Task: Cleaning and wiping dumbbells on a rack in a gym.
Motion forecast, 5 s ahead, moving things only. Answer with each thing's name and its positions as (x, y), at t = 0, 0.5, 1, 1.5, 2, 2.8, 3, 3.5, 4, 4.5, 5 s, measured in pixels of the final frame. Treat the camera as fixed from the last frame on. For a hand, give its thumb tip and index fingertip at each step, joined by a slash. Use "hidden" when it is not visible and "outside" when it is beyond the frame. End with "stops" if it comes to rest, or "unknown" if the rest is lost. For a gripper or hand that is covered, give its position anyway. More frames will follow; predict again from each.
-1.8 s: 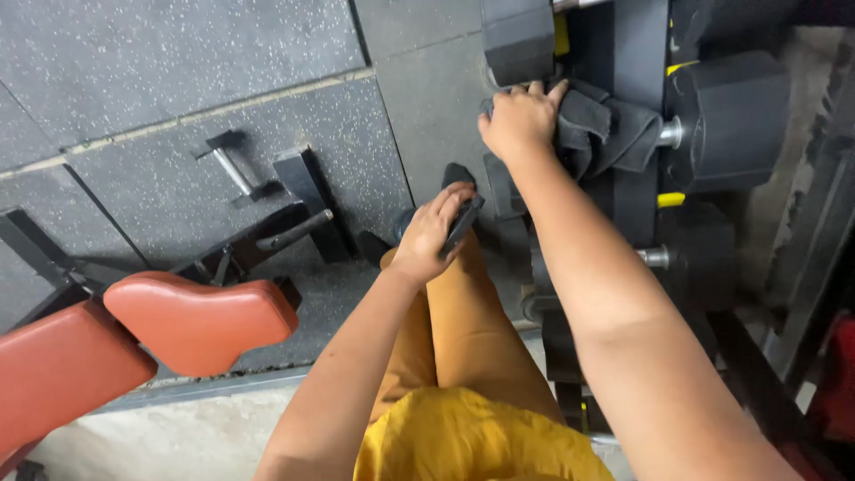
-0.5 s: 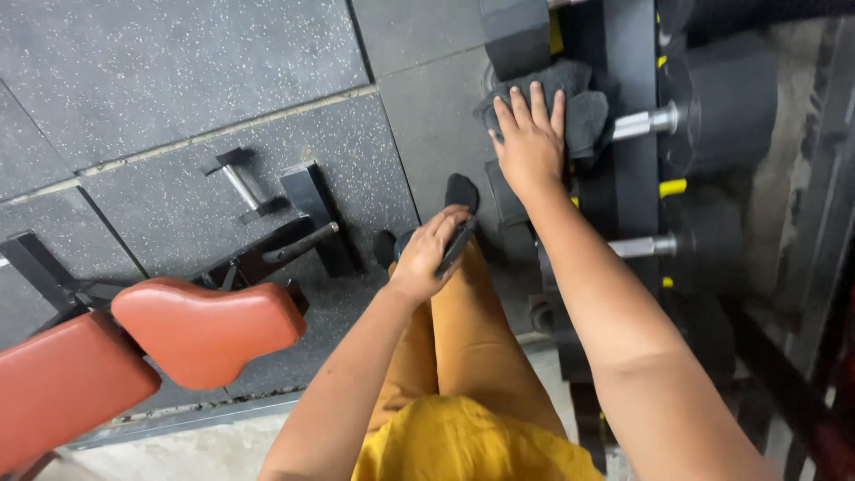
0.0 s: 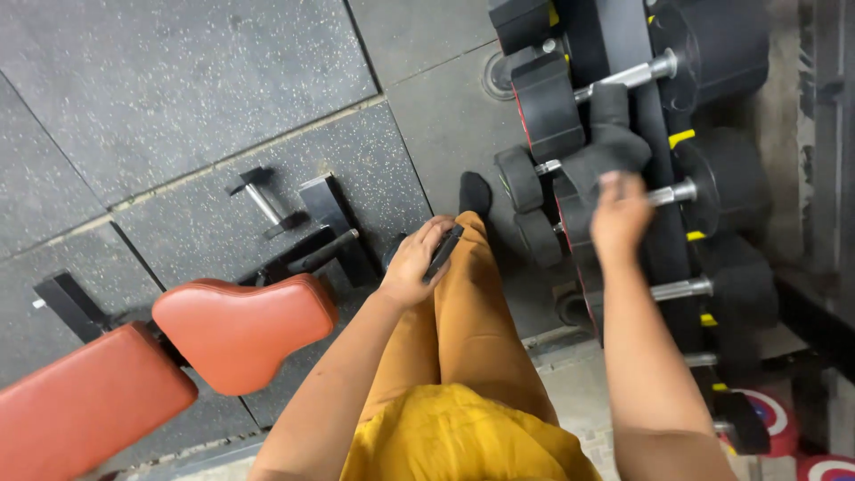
dark gray cleaning cloth: (608, 150) (569, 155) (538, 211) (506, 229) (459, 168) (576, 188) (517, 239) (507, 259) (521, 262) (532, 260) (535, 259)
black smartphone: (444, 251) (442, 254) (446, 258) (445, 250) (445, 251) (457, 260) (471, 277) (472, 285) (485, 291) (497, 276) (494, 284)
left hand: (445, 260)/(454, 227) (446, 263)/(456, 225) (454, 263)/(463, 226) (448, 262)/(459, 222) (449, 260)/(462, 222) (457, 274)/(471, 237) (466, 294)/(481, 256) (466, 306)/(470, 262) (478, 310)/(481, 273) (493, 298)/(482, 264) (491, 306)/(488, 265)
right hand: (610, 176)/(612, 180) (576, 119)/(583, 145) (563, 186)/(541, 185) (532, 219)/(519, 206) (503, 198)/(498, 182) (587, 206)/(609, 183) (532, 259)/(533, 242) (526, 279)/(519, 256) (548, 283)/(541, 260) (557, 269)/(545, 260) (564, 266)/(554, 242)

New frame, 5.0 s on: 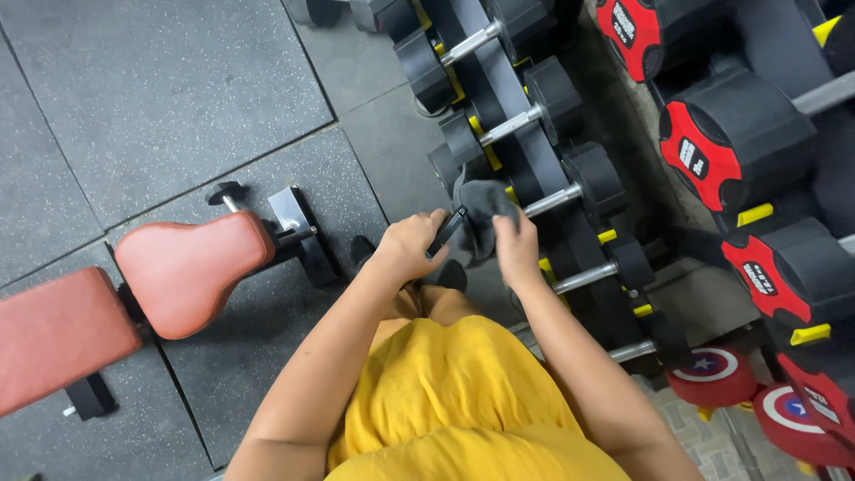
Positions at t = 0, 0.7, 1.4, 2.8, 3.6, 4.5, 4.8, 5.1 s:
dark gray cleaning cloth: (481, 214) (460, 225) (498, 204) (572, 103) (572, 103) (595, 134) (581, 103) (579, 80)
black smartphone: (448, 231) (433, 241) (407, 199) (472, 217) (476, 218) (483, 215) stops
left hand: (445, 250)/(442, 217) (426, 262)/(427, 230) (408, 218)/(423, 177) (454, 218)/(480, 196) (455, 222)/(480, 202) (460, 220)/(484, 199) (465, 226)/(486, 200) (466, 218)/(489, 198)
right hand: (504, 216)/(496, 200) (463, 231)/(450, 222) (525, 200)/(519, 187) (525, 115)/(539, 98) (526, 122)/(542, 87) (597, 112)/(601, 119) (574, 96)/(584, 92) (571, 79)/(576, 85)

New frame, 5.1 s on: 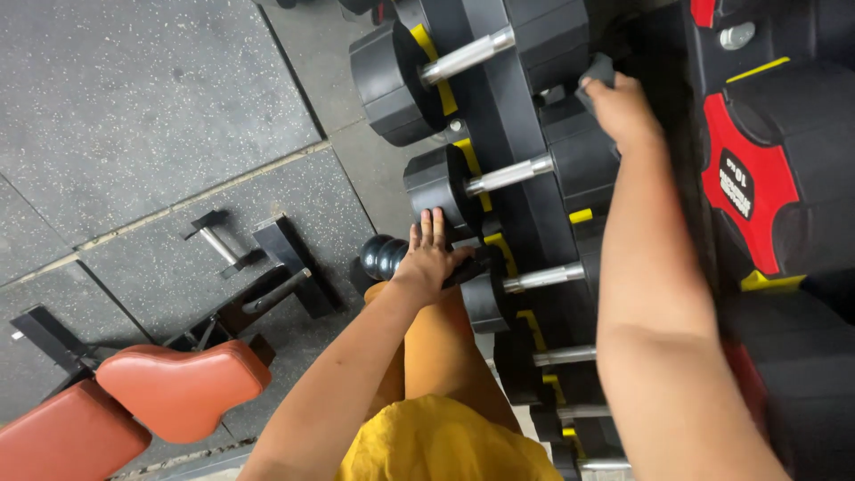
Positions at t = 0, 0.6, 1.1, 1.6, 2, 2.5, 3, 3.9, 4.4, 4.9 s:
dark gray cleaning cloth: (598, 80) (586, 118) (570, 113) (520, 143) (500, 193) (638, 217) (609, 177) (597, 196) (575, 191) (555, 199)
right hand: (587, 81)/(593, 83) (525, 149)/(526, 114) (502, 148)/(502, 113) (513, 186)/(509, 165) (528, 194)/(510, 191) (648, 224)/(658, 205) (546, 189)/(592, 131) (635, 194)/(615, 180) (614, 191)/(602, 179) (605, 188)/(588, 171)

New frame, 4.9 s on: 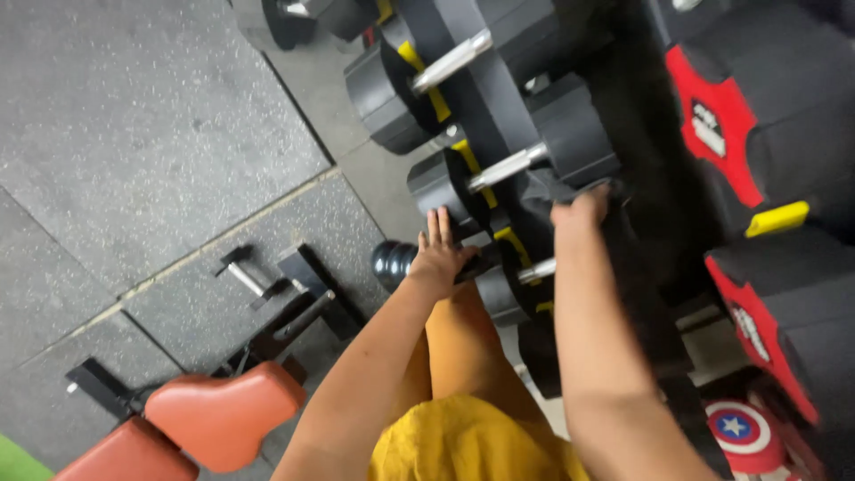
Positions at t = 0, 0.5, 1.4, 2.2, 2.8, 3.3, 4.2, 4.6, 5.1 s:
dark gray cleaning cloth: (561, 195) (626, 198) (585, 102) (494, 141) (518, 133) (440, 234) (314, 426) (325, 401) (263, 391)
black smartphone: (477, 263) (478, 265) (479, 256) (458, 260) (444, 262) (414, 270) (305, 430) (279, 445) (219, 413)
left hand: (451, 276)/(474, 242) (450, 280)/(480, 242) (453, 273)/(486, 236) (467, 273)/(451, 230) (451, 266)/(431, 229) (423, 282)/(394, 240) (326, 431)/(272, 403) (311, 461)/(249, 421) (234, 437)/(188, 386)
right hand: (608, 178)/(589, 164) (610, 217)/(648, 192) (517, 134)/(530, 110) (492, 148)/(489, 144) (528, 147)/(518, 148) (464, 184)/(439, 197) (286, 429)/(281, 392) (310, 373)/(296, 376) (283, 387)/(236, 355)

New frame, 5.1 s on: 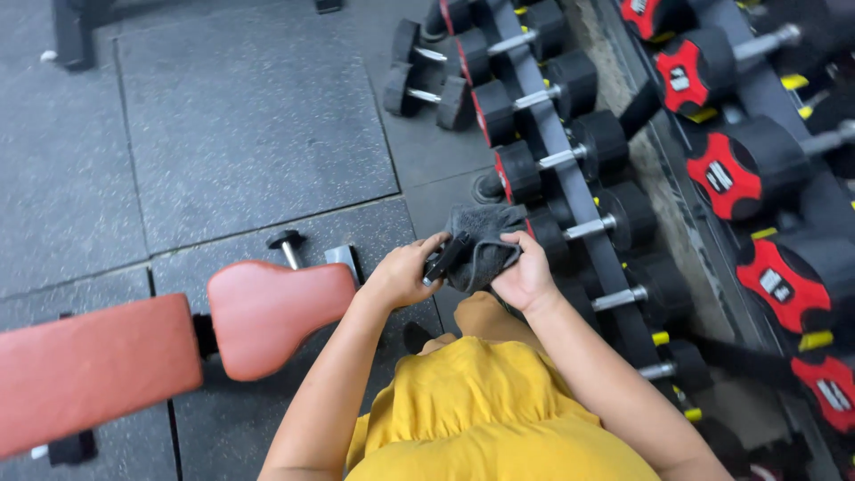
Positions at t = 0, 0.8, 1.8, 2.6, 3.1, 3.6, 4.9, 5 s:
dark gray cleaning cloth: (484, 244) (456, 225) (576, 227) (571, 207) (581, 169) (581, 171) (571, 162) (569, 166)
black smartphone: (448, 257) (426, 220) (472, 181) (476, 170) (448, 180) (443, 174) (440, 167) (449, 169)
left hand: (439, 282)/(447, 230) (405, 237)/(431, 202) (449, 192)/(483, 165) (451, 181)/(485, 158) (427, 195)/(461, 164) (424, 191)/(457, 159) (425, 184)/(463, 152) (430, 183)/(469, 155)
right hand: (507, 235)/(479, 221) (464, 234)/(452, 211) (577, 244)/(619, 232) (527, 171)/(575, 150) (577, 111)/(612, 116) (534, 197)/(554, 160) (513, 157)/(531, 125) (516, 175)/(534, 132)

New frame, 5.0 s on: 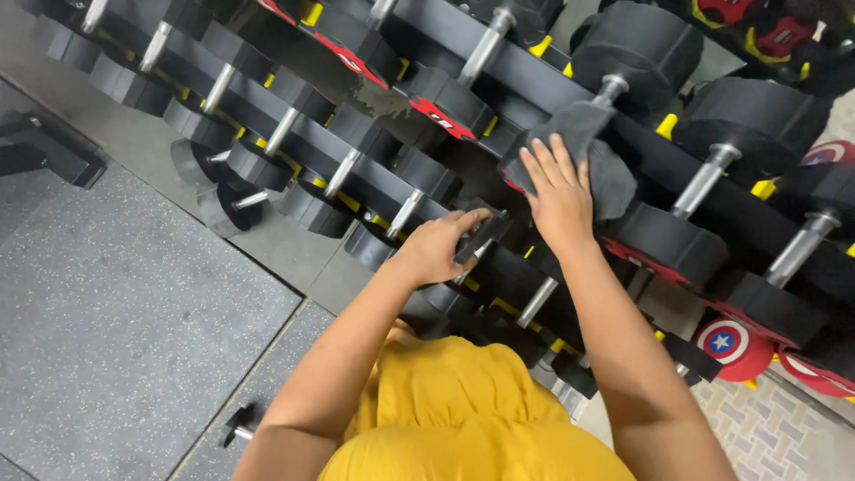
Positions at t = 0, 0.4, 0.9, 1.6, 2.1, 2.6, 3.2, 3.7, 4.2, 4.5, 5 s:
dark gray cleaning cloth: (577, 160) (581, 215) (578, 217) (571, 217) (550, 230) (566, 230) (592, 177) (575, 177) (566, 165) (568, 170) (565, 161)
black smartphone: (481, 237) (513, 236) (531, 222) (529, 227) (529, 223) (506, 225) (463, 234) (453, 248) (463, 245) stops
left hand: (473, 260)/(490, 213) (497, 256)/(529, 197) (514, 243)/(531, 173) (510, 247)/(529, 180) (511, 243)/(529, 178) (500, 245)/(528, 182) (461, 257)/(481, 209) (452, 266)/(468, 223) (462, 262)/(482, 222) (463, 266)/(488, 225) (457, 267)/(480, 227)
right hand: (529, 195)/(524, 151) (585, 199)/(589, 191) (597, 191)/(588, 188) (601, 187)/(592, 181) (586, 206)/(579, 193) (616, 219)/(612, 217) (537, 217)/(541, 172) (495, 181)/(501, 157) (535, 212)/(505, 165) (533, 202)/(518, 166) (563, 132)/(583, 116)

